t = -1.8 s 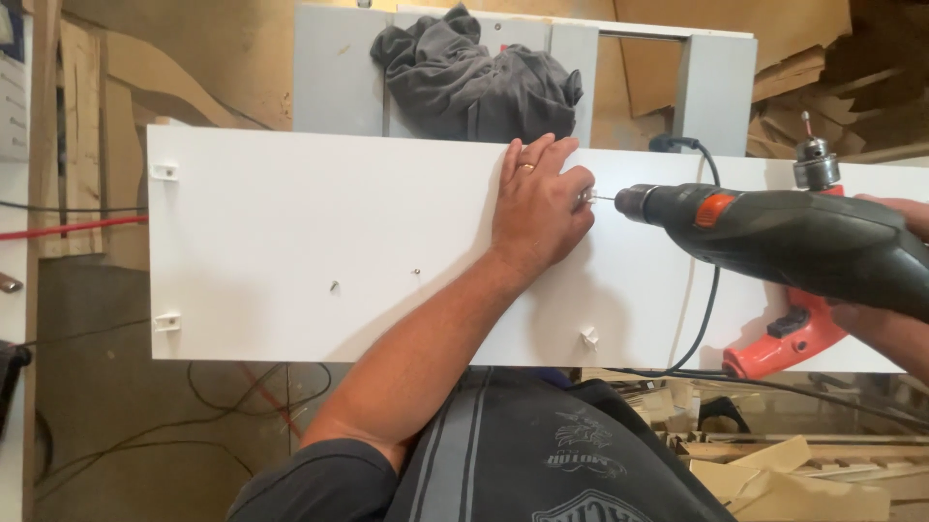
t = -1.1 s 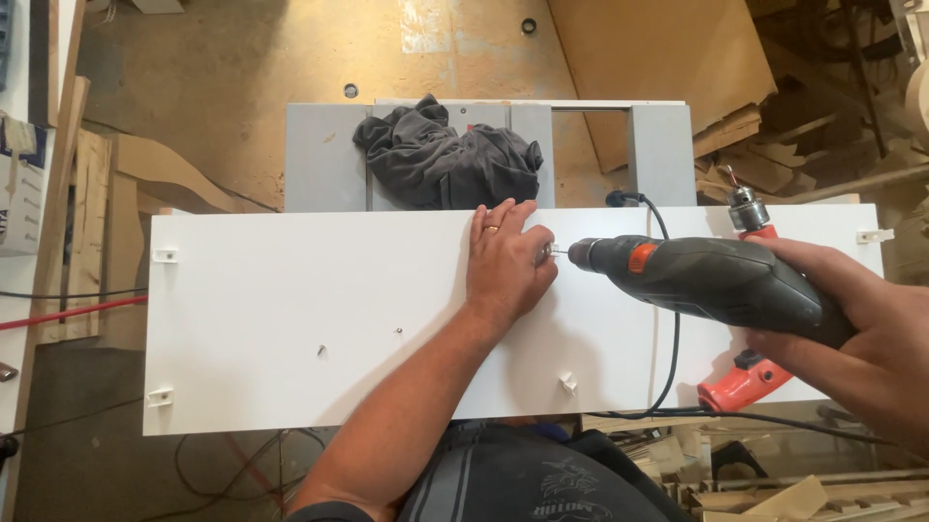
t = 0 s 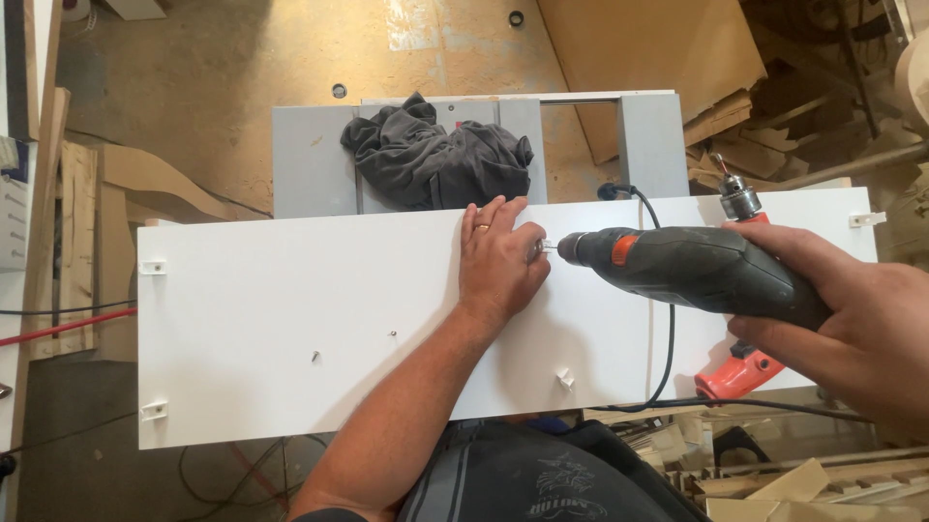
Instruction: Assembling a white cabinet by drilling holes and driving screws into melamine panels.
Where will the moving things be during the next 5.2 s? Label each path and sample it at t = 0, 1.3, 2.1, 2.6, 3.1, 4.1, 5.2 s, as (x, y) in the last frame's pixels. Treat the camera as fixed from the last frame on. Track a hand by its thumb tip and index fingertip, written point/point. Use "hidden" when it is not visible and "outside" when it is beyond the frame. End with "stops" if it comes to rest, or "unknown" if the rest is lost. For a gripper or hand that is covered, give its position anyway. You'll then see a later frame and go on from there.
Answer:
dark gray electric drill: (697, 271) (661, 245) (659, 243) (650, 234) (649, 232) (863, 278) (814, 500)
small white plastic bracket: (540, 246) (533, 251) (534, 251) (533, 250) (532, 250) (471, 157) (490, 259)
left hand: (534, 254)/(536, 251) (531, 258)/(537, 247) (532, 259)/(537, 248) (528, 259)/(535, 250) (528, 259)/(532, 254) (467, 169)/(467, 154) (559, 384)/(556, 377)
right hand: (747, 324)/(728, 231) (703, 291)/(675, 204) (703, 289)/(675, 204) (704, 277)/(678, 201) (702, 273)/(673, 201) (903, 368)/outside outside/(875, 505)

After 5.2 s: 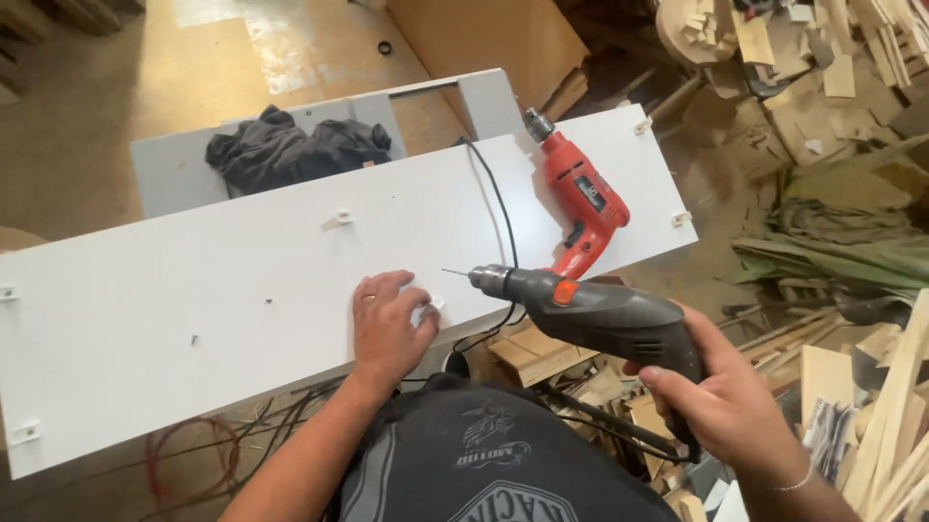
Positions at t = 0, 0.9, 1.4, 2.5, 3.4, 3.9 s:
dark gray electric drill: (610, 319) (640, 309) (633, 297) (602, 337) (602, 323) (602, 316)
right hand: (650, 373)/(649, 308) (687, 360)/(666, 365) (684, 345)/(662, 357) (648, 383)/(645, 321) unknown

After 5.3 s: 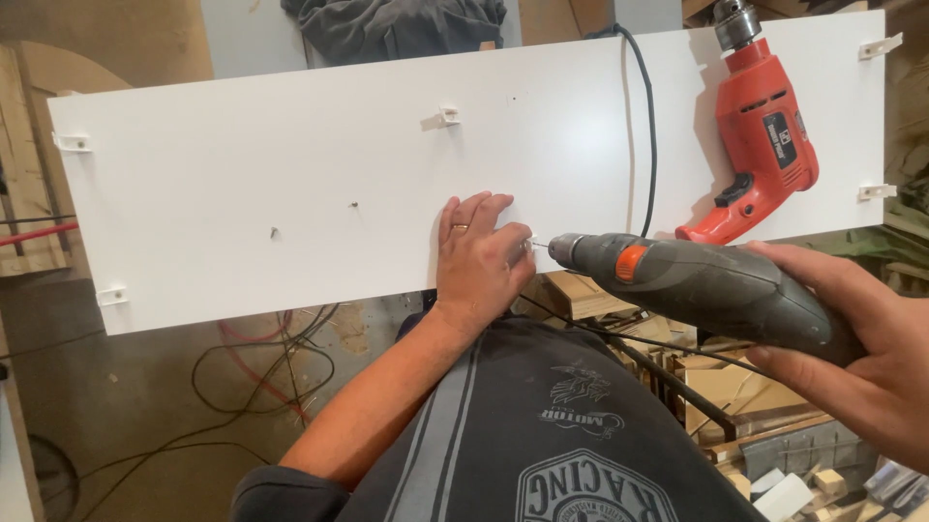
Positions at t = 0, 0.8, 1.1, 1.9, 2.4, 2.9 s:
dark gray electric drill: (704, 287) (659, 271) (647, 273) (639, 269) stops
right hand: (757, 356)/(759, 243) (714, 329)/(680, 220) (706, 327)/(671, 226) (685, 331)/(659, 224) (685, 326)/(669, 223) (688, 331)/(669, 208)

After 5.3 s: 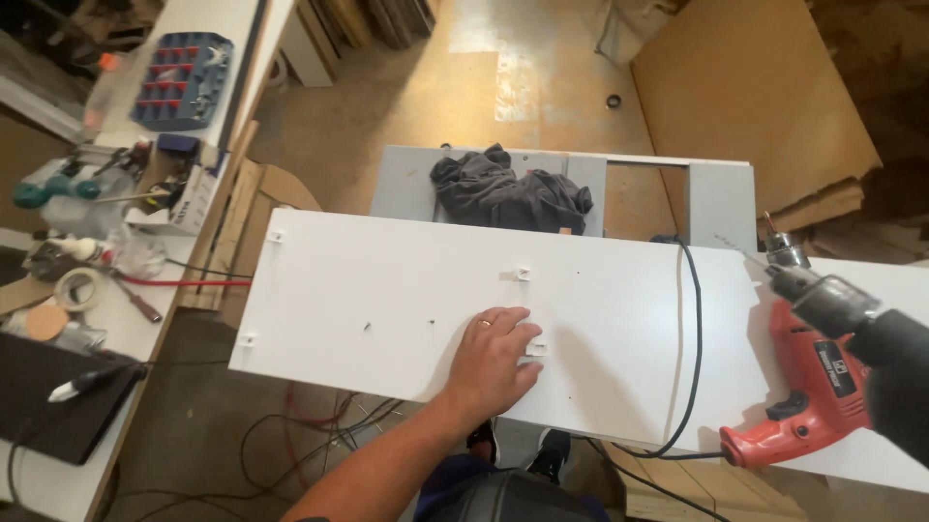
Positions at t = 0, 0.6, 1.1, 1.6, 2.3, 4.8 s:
dark gray electric drill: hidden outside outside outside (34, 315) (69, 328)
small white plastic bracket: (537, 348) hidden hidden hidden hidden (518, 333)
black extension cord with white socket: (65, 391) (65, 391) (65, 391) (59, 391) (107, 377) hidden
left hand: (535, 363)/(535, 333) (393, 474)/(433, 436) outside/(100, 473) (67, 404)/(38, 397) (78, 392)/(70, 382) unknown

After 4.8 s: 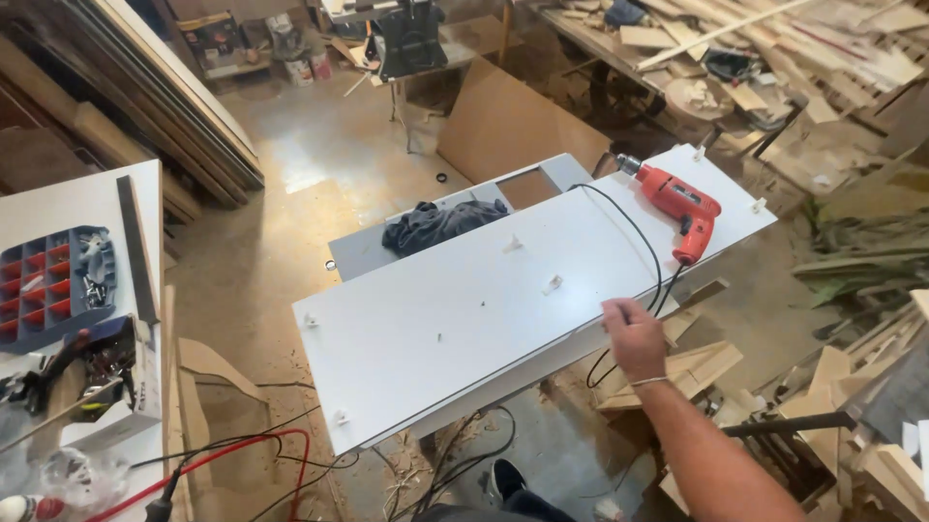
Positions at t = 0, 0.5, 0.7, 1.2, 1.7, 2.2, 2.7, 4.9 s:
black extension cord with white socket: hidden hidden hidden (440, 461) outside outside outside (116, 511)
right hand: (599, 308)/(595, 312) (580, 183)/(586, 187) (602, 159)/(598, 163) (559, 389)/(533, 366) outside/(507, 520) outside outside unknown

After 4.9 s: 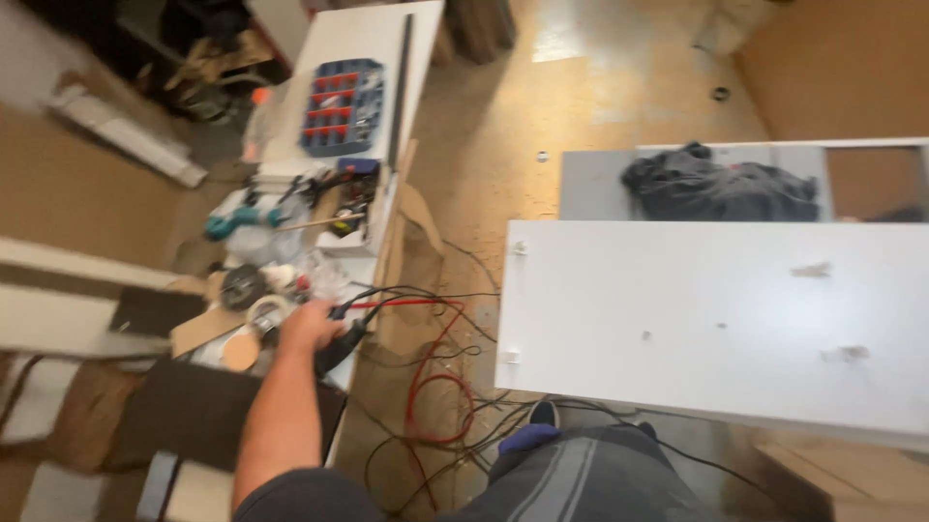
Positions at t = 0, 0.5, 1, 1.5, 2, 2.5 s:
small metal screw: (721, 325) (721, 325) (721, 325) (724, 341) (848, 353) outside
black extension cord with white socket: (332, 312) (348, 325) (357, 341) stops
left hand: (341, 322)/(336, 304) (358, 332)/(345, 314) (592, 312)/(590, 314) (723, 345)/(718, 338) (827, 334)/(829, 346) outside

